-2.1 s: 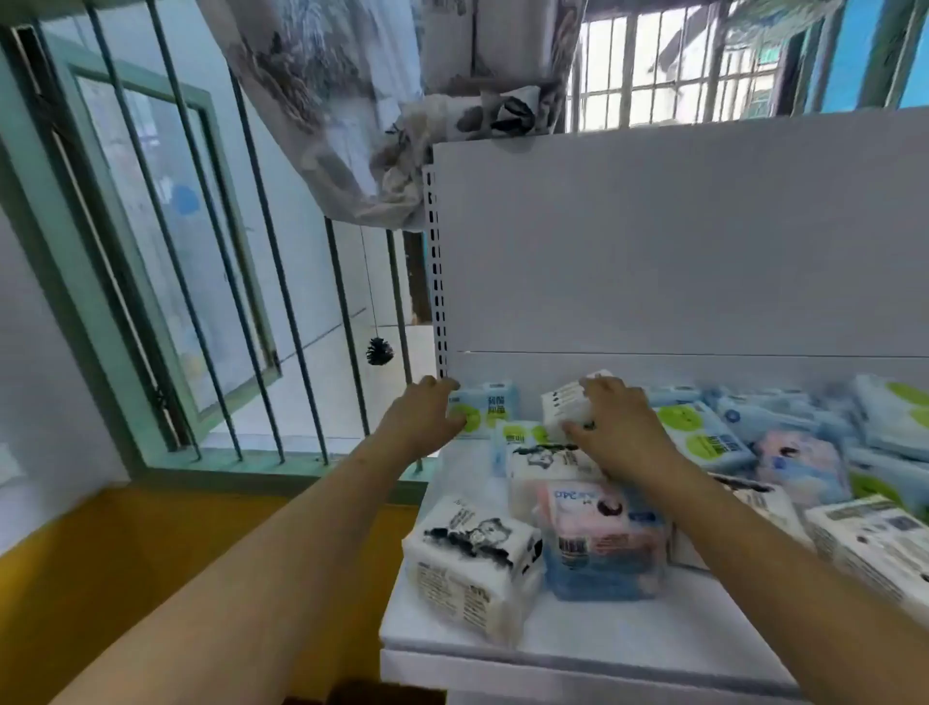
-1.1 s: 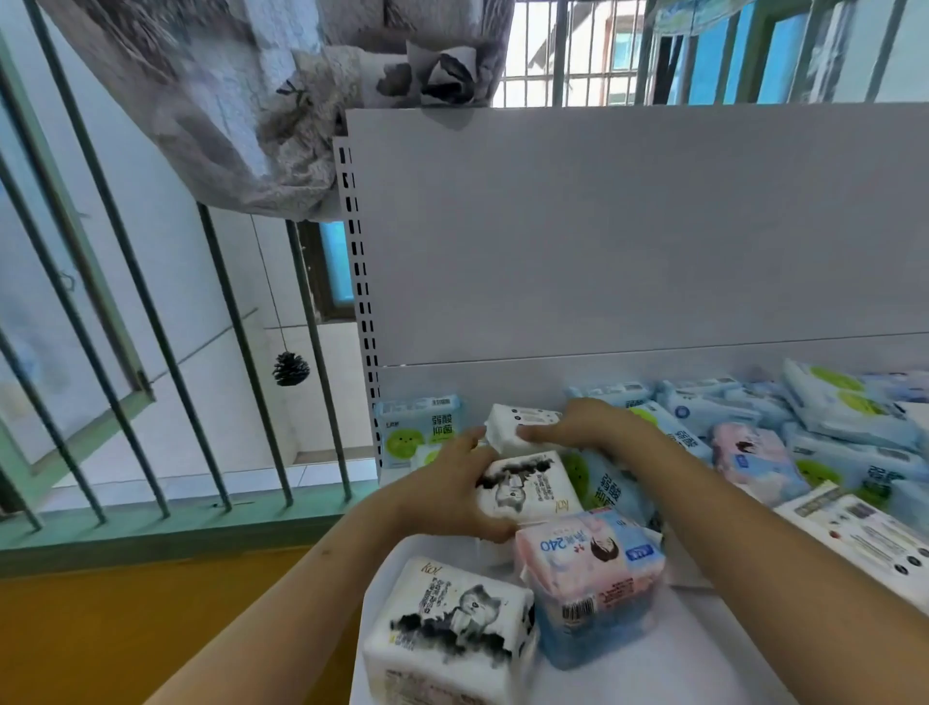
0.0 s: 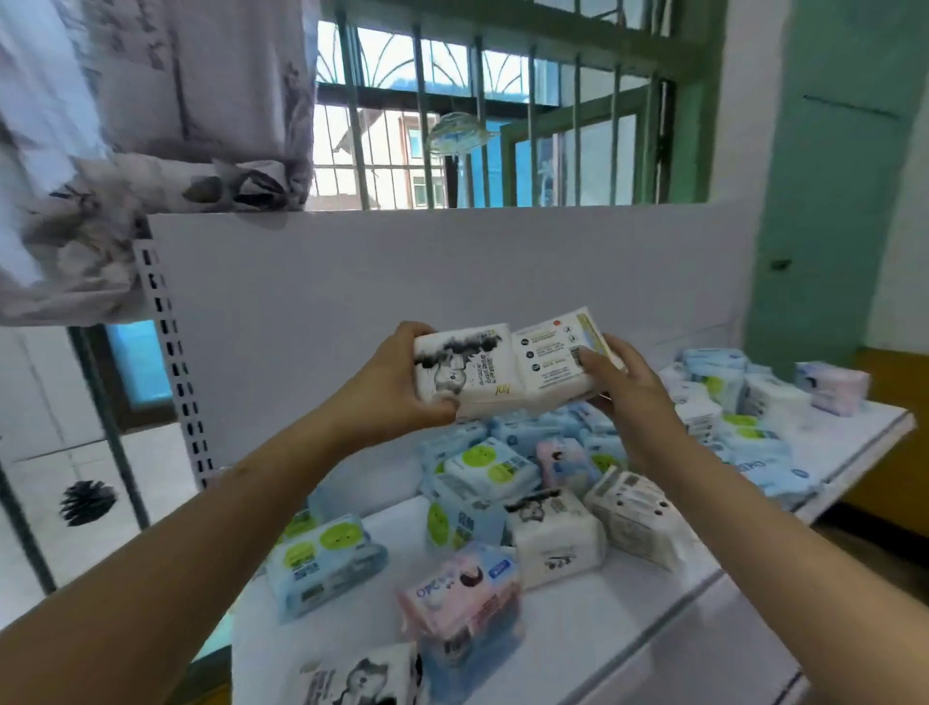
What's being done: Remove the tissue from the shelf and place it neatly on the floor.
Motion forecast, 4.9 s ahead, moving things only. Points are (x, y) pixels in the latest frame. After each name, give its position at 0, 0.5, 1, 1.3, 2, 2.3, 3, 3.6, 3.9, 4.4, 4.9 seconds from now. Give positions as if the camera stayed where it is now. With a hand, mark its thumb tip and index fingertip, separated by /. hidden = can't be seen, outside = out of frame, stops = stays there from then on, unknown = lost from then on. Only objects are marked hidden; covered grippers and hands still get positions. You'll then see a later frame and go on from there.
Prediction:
white tissue pack with cat drawing: (464, 369) outside outside hidden hidden hidden hidden outside outside outside hidden
white tissue pack with cat drawing: (560, 358) outside outside hidden hidden hidden hidden hidden hidden outside hidden
left hand: (454, 399)/(438, 340) outside/(925, 385) outside outside unknown
right hand: (578, 351)/(590, 337) outside unknown

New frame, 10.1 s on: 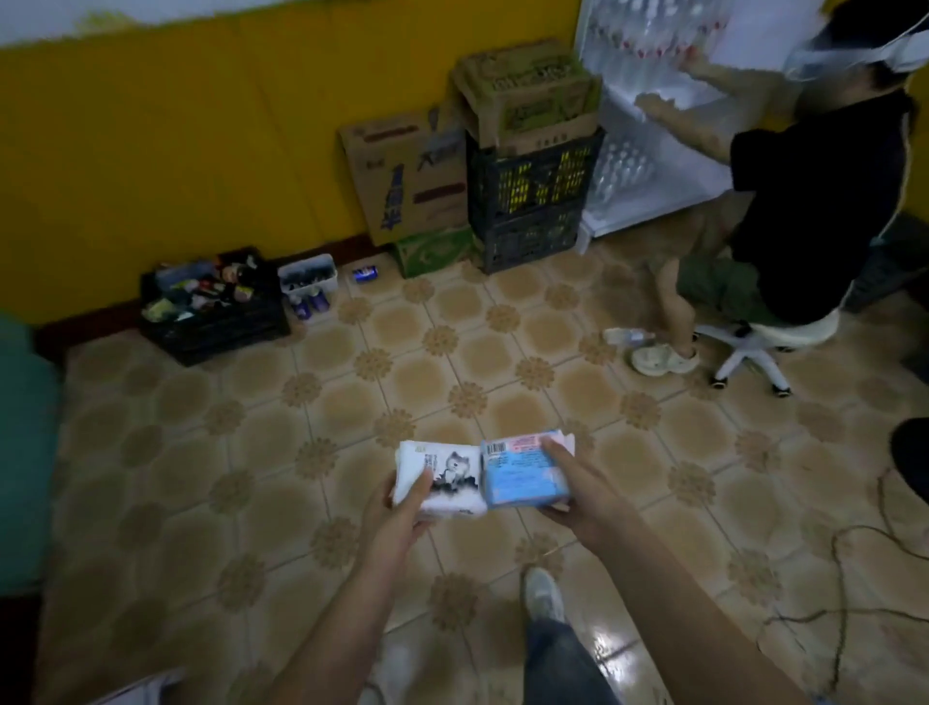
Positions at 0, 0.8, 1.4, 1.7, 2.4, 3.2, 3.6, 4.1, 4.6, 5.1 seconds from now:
white tissue pack with cat drawing: (440, 478) (464, 508) (485, 483) (485, 483) (529, 500) (517, 499) (523, 504) (599, 463) (570, 448) (585, 404)
pink and blue tissue pack: (527, 470) (505, 498) (500, 498) (502, 496) (546, 499) (472, 497) (486, 497) (490, 490) stops
left hand: (433, 472)/(428, 466) (460, 512)/(458, 516) (478, 510)/(474, 515) (481, 505)/(463, 481) (525, 518)/(519, 490) (465, 499)/(466, 498) (474, 500)/(461, 495) (529, 492)/(522, 459) (525, 487)/(515, 461) (499, 416)/(472, 394)
right hand: (541, 439)/(538, 447) (502, 490)/(517, 496) (499, 494)/(513, 494) (500, 493)/(515, 492) (542, 496)/(563, 500) (498, 514)/(521, 493) (512, 513)/(543, 492) (583, 470)/(614, 458) (563, 452)/(584, 442) (508, 321)/(522, 307)

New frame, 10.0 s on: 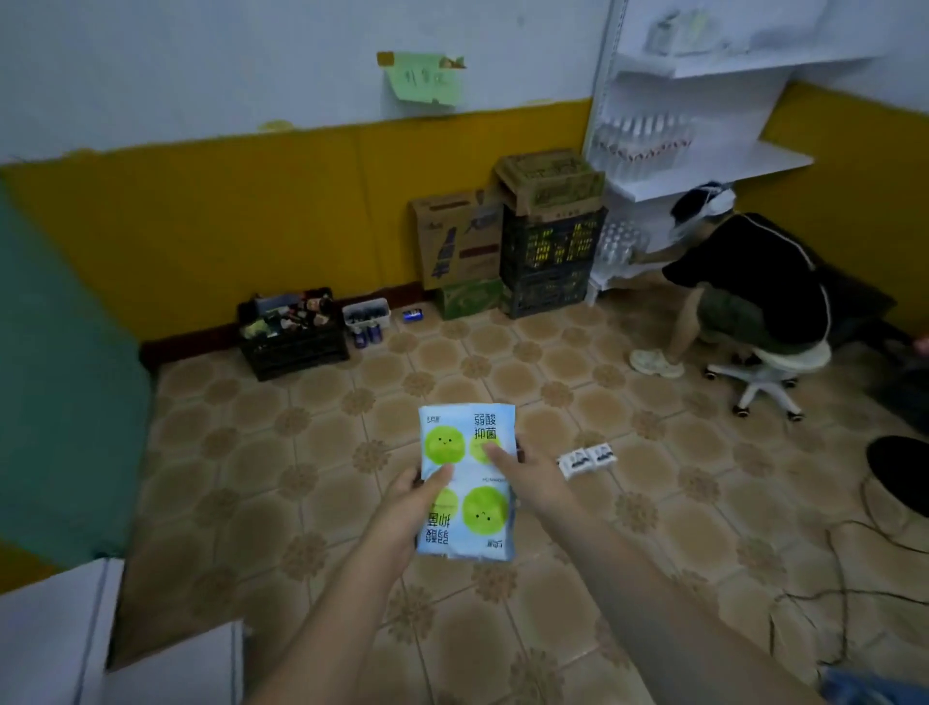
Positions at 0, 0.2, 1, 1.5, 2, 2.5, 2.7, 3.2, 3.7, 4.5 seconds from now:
light blue tissue pack with green circles: (467, 436) (482, 412) (469, 463) (458, 508) stops
light blue tissue pack with green circles: (466, 513) (477, 477) (467, 502) (462, 538) stops
left hand: (455, 470)/(450, 469) (467, 438)/(462, 437) (456, 479)/(455, 485) (453, 523)/(453, 528) (454, 531)/(454, 531) (435, 479)/(427, 473) (401, 397)/(390, 391) (261, 366)/(226, 363) unknown
right hand: (484, 443)/(487, 445) (494, 411)/(497, 420) (479, 464)/(481, 467) (470, 511)/(467, 511) (465, 521)/(466, 522) (447, 438)/(455, 431) (396, 346)/(403, 343) (178, 244)/(150, 239) unknown

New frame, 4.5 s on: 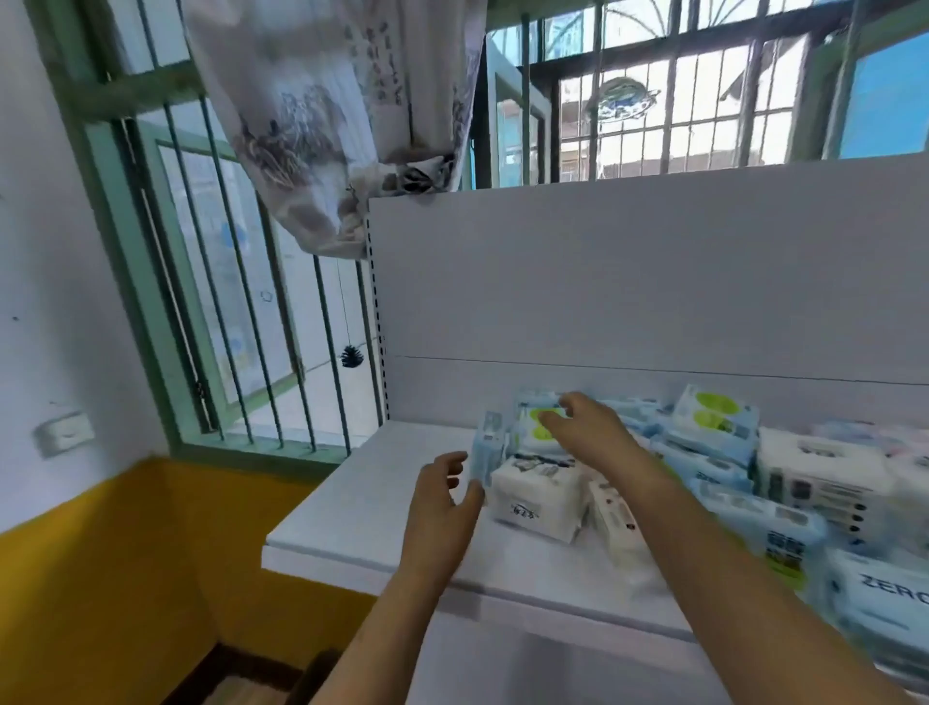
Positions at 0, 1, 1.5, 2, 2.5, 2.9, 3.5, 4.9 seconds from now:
light blue tissue pack with green circles: (489, 443) (478, 377) (718, 466) hidden hidden hidden hidden hidden
light blue tissue pack with green circles: (543, 424) (507, 345) (815, 440) hidden hidden hidden hidden hidden
left hand: (479, 477)/(466, 451) (467, 364)/(479, 366) (703, 446)/(734, 445) unknown
right hand: (539, 411)/(555, 402) (510, 351)/(520, 341) (847, 450)/(865, 453) unknown

